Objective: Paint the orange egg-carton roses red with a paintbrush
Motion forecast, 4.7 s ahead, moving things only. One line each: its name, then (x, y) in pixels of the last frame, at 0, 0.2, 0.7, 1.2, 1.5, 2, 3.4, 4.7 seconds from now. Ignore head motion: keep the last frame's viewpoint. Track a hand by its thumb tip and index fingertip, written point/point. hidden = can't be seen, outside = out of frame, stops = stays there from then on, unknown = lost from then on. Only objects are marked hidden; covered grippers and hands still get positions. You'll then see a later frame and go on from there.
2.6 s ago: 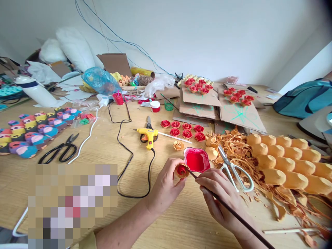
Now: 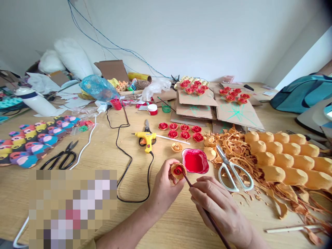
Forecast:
orange egg-carton rose with red center: (178, 172) (178, 171) (175, 169) (173, 151) (167, 153) (169, 158) (174, 163) (179, 167)
long dark paintbrush: (211, 217) (212, 218) (245, 208) (251, 176) (250, 162) (244, 167) (241, 164) (248, 198)
left hand: (183, 178)/(180, 167) (182, 178)/(179, 165) (181, 175)/(178, 161) (181, 158)/(174, 145) (173, 157)/(167, 149) (174, 163)/(168, 150) (175, 170)/(175, 155) (179, 175)/(180, 161)
right hand: (200, 198)/(188, 196) (202, 200)/(190, 200) (214, 182)/(207, 178) (223, 169)/(220, 162) (222, 162)/(218, 158) (227, 168)/(223, 165) (213, 169)/(210, 171) (213, 184)/(205, 182)

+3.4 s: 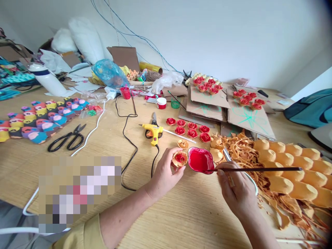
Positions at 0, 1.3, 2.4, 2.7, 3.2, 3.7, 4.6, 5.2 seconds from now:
orange egg-carton rose with red center: (179, 159) (184, 164) (187, 168) stops
long dark paintbrush: (252, 169) (257, 205) (250, 209) (254, 209) (261, 208) (258, 209) (262, 210) (261, 209)
left hand: (180, 166)/(182, 152) (184, 171)/(187, 158) (184, 178)/(194, 161) (185, 179)/(193, 161) (184, 180)/(193, 164) (184, 179)/(193, 163) stops
right hand: (220, 170)/(217, 172) (220, 185)/(213, 182) (215, 183)/(204, 181) (217, 184)/(208, 181) (217, 184)/(208, 181) (218, 183)/(209, 182) (220, 185)/(210, 182) (220, 184)/(212, 181)

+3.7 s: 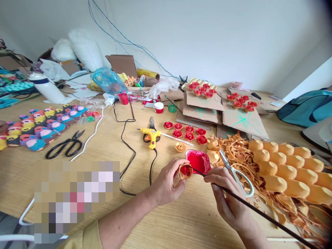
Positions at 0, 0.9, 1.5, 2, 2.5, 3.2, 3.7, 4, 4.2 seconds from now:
long dark paintbrush: (251, 207) (255, 208) (254, 207) (244, 208) (262, 207) (242, 176) (257, 210) (240, 210) (231, 210)
left hand: (182, 181)/(190, 165) (182, 181)/(190, 165) (184, 181)/(189, 165) (184, 180)/(189, 164) (181, 176)/(185, 161) (181, 174)/(185, 158) (182, 176)/(188, 161) stops
right hand: (214, 184)/(205, 183) (216, 186)/(206, 183) (216, 185)/(208, 181) (213, 185)/(204, 182) (215, 180)/(208, 178) (213, 174)/(210, 176) (215, 185)/(206, 182) (210, 184)/(199, 181) (210, 184)/(198, 182)

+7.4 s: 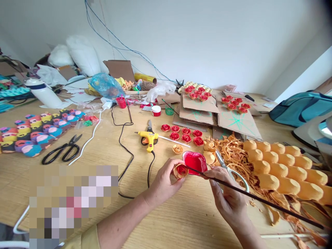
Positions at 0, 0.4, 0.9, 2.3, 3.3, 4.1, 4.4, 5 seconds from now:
long dark paintbrush: (252, 196) (260, 193) (235, 176) (250, 184) (258, 198) (229, 204) (230, 204) (233, 204)
left hand: (180, 178)/(185, 166) (180, 175)/(181, 162) (180, 175)/(179, 160) (179, 178)/(185, 164) (182, 177)/(183, 162) stops
right hand: (210, 180)/(204, 178) (215, 179)/(208, 176) (208, 174)/(205, 175) (214, 176)/(208, 171) (215, 179)/(208, 177) (209, 186)/(198, 184) stops

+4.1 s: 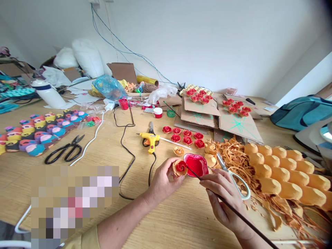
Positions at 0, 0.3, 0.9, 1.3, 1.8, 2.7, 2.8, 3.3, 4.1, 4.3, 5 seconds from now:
long dark paintbrush: (230, 207) (231, 207) (234, 208) (237, 210) (231, 209) (233, 208) (238, 209) (240, 189) (257, 196) (255, 209) (225, 211)
left hand: (185, 176)/(183, 163) (185, 176)/(183, 164) (182, 177)/(184, 164) (181, 177)/(184, 164) (181, 178)/(183, 163) (181, 175)/(179, 162) (181, 175)/(178, 161) (180, 174)/(178, 161) (180, 173)/(178, 159) (180, 174)/(179, 160) (183, 177)/(181, 165)
right hand: (211, 189)/(199, 186) (211, 188)/(201, 185) (210, 187)/(201, 184) (209, 188)/(199, 184) (210, 187)/(199, 184) (211, 186)/(202, 183) (211, 185)/(203, 182) (208, 179)/(205, 179) (213, 180)/(208, 178) (217, 185)/(209, 182) (206, 192)/(196, 190)

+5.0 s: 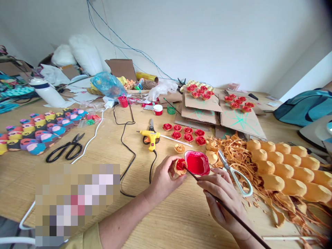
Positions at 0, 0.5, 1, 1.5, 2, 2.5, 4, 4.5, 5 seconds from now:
orange egg-carton rose with red center: (180, 167) (180, 167) (177, 164) (177, 164) (179, 165) (180, 166) (173, 160) stops
long dark paintbrush: (227, 208) (224, 209) (247, 195) (235, 177) (266, 196) (227, 206) (228, 196) (231, 185) (233, 176)
left hand: (184, 174)/(182, 162) (185, 174)/(181, 162) (181, 171)/(179, 159) (179, 171)/(180, 158) (179, 172)/(182, 159) (180, 172)/(183, 160) (175, 168)/(176, 156) (174, 173)/(174, 155) (174, 170)/(174, 155)
right hand: (208, 189)/(197, 187) (208, 188)/(197, 189) (211, 179)/(205, 178) (208, 175)/(204, 175) (218, 179)/(211, 177) (207, 186)/(196, 184) (213, 183)/(205, 181) unknown

